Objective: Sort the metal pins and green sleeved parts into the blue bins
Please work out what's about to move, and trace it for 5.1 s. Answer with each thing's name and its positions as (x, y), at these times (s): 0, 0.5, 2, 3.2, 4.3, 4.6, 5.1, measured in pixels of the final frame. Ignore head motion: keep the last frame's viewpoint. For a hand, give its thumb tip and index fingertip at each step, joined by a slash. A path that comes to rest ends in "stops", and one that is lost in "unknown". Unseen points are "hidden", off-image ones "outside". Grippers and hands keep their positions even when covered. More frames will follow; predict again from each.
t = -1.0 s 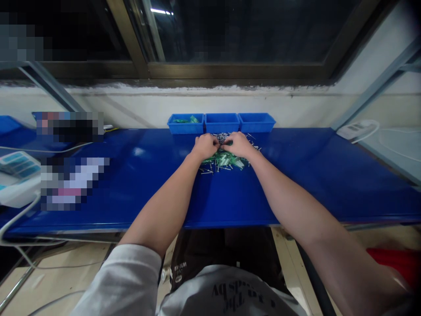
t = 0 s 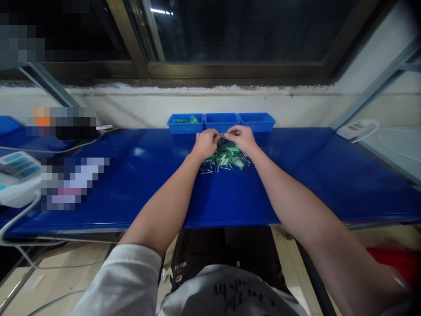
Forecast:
left hand: (218, 137)/(220, 138) (218, 138)/(218, 135) (215, 142)/(219, 143) (218, 139)/(219, 136) (218, 145)/(220, 144) (216, 145)/(219, 147) (219, 138)/(222, 139)
right hand: (224, 135)/(226, 135) (235, 130)/(238, 120) (221, 146)/(220, 143) (232, 132)/(234, 121) (222, 146)/(221, 146) stops

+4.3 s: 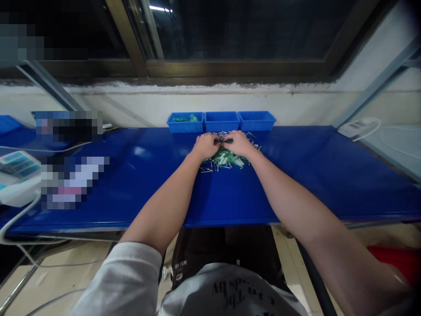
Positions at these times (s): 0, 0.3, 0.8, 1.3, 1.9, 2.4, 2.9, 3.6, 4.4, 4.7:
left hand: (218, 144)/(220, 143) (216, 144)/(219, 146) (219, 137)/(222, 138) (216, 133)/(219, 133) (216, 131)/(217, 132) (217, 132)/(217, 130) (219, 137)/(219, 134) (218, 144)/(221, 147) (218, 134)/(222, 135) (219, 134)/(222, 133)
right hand: (222, 145)/(221, 145) (222, 145)/(221, 144) (222, 142)/(220, 142) (222, 138)/(221, 138) (223, 137)/(225, 136) (237, 128)/(243, 116) (228, 137)/(231, 126) (222, 144)/(222, 143) (223, 137)/(222, 135) (223, 136)/(223, 134)

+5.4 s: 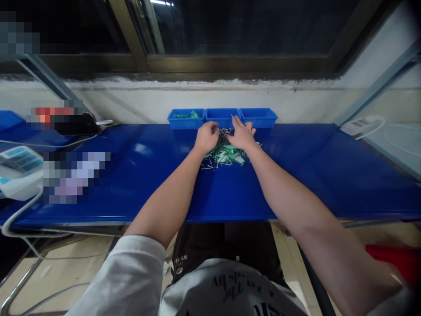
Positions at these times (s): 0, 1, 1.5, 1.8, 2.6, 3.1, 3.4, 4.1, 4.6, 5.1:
pile of metal pins and green sleeves: (226, 152) (226, 152) (226, 152) (226, 152) (226, 152) (226, 152) (223, 147) (223, 138) (224, 136) (224, 140)
left hand: (217, 130)/(219, 127) (217, 133)/(219, 129) (217, 133)/(218, 129) (214, 130)/(212, 125) (213, 130)/(213, 130) (206, 166)/(203, 135) (210, 172)/(200, 138) (223, 147)/(219, 130) (225, 141)/(218, 128) (221, 124)/(219, 119)
right hand: (222, 135)/(229, 117) (226, 133)/(232, 117) (224, 131)/(228, 114) (231, 125)/(232, 115) (228, 121)/(227, 126) (252, 148)/(260, 128) (236, 166)/(245, 130) (223, 137)/(224, 129) (230, 120)/(225, 125) (229, 120)/(231, 115)

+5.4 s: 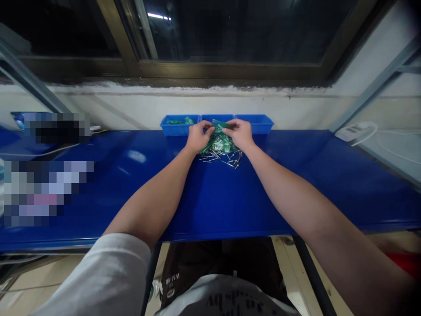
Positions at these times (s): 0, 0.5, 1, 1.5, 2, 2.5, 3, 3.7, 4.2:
green plastic sleeve: (220, 127) (215, 122) (181, 108) (184, 120) hidden hidden hidden hidden hidden
green plastic sleeve: hidden hidden hidden hidden hidden (218, 135) (218, 133) (218, 132) (215, 126)
left hand: (213, 129)/(213, 128) (213, 127)/(209, 118) (191, 120)/(186, 110) (196, 128)/(186, 118) (209, 130)/(210, 131) (218, 141)/(215, 124) (215, 138)/(213, 125) (214, 140)/(214, 127) (209, 131)/(207, 125)
right hand: (221, 129)/(223, 125) (223, 128)/(225, 121) (224, 134)/(224, 129) (220, 137)/(221, 139) (223, 142)/(222, 141) (222, 133)/(223, 131) (222, 134)/(222, 133) (222, 133)/(223, 133) (225, 132)/(224, 129)

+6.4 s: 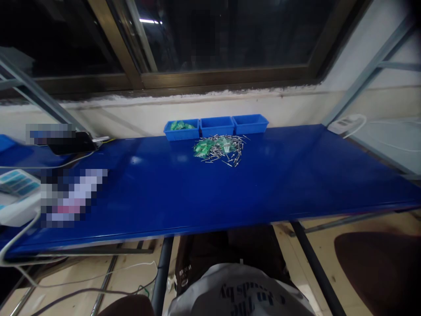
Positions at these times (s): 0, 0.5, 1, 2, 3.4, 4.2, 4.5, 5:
green plastic sleeve: hidden hidden hidden (219, 141) (221, 136) (197, 124) (184, 123) (182, 126)

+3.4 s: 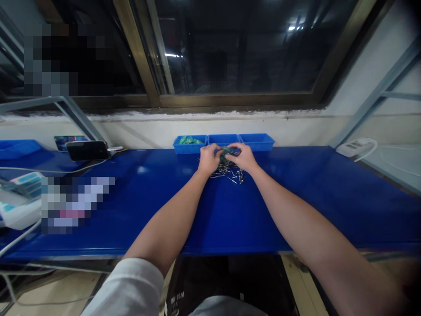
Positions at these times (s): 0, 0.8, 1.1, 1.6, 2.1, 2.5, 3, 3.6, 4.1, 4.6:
green plastic sleeve: (227, 152) (205, 140) (193, 138) (191, 141) hidden hidden hidden hidden hidden hidden
green plastic sleeve: hidden hidden hidden hidden (224, 157) (224, 157) (225, 155) (228, 151) (225, 151) (218, 146)
left hand: (220, 152)/(222, 152) (208, 142)/(207, 138) (207, 144)/(197, 135) (204, 148)/(195, 138) (221, 157)/(222, 157) (222, 160)/(223, 157) (224, 159)/(224, 153) (221, 153)/(222, 154) (221, 154)/(223, 151) (213, 147)/(217, 142)

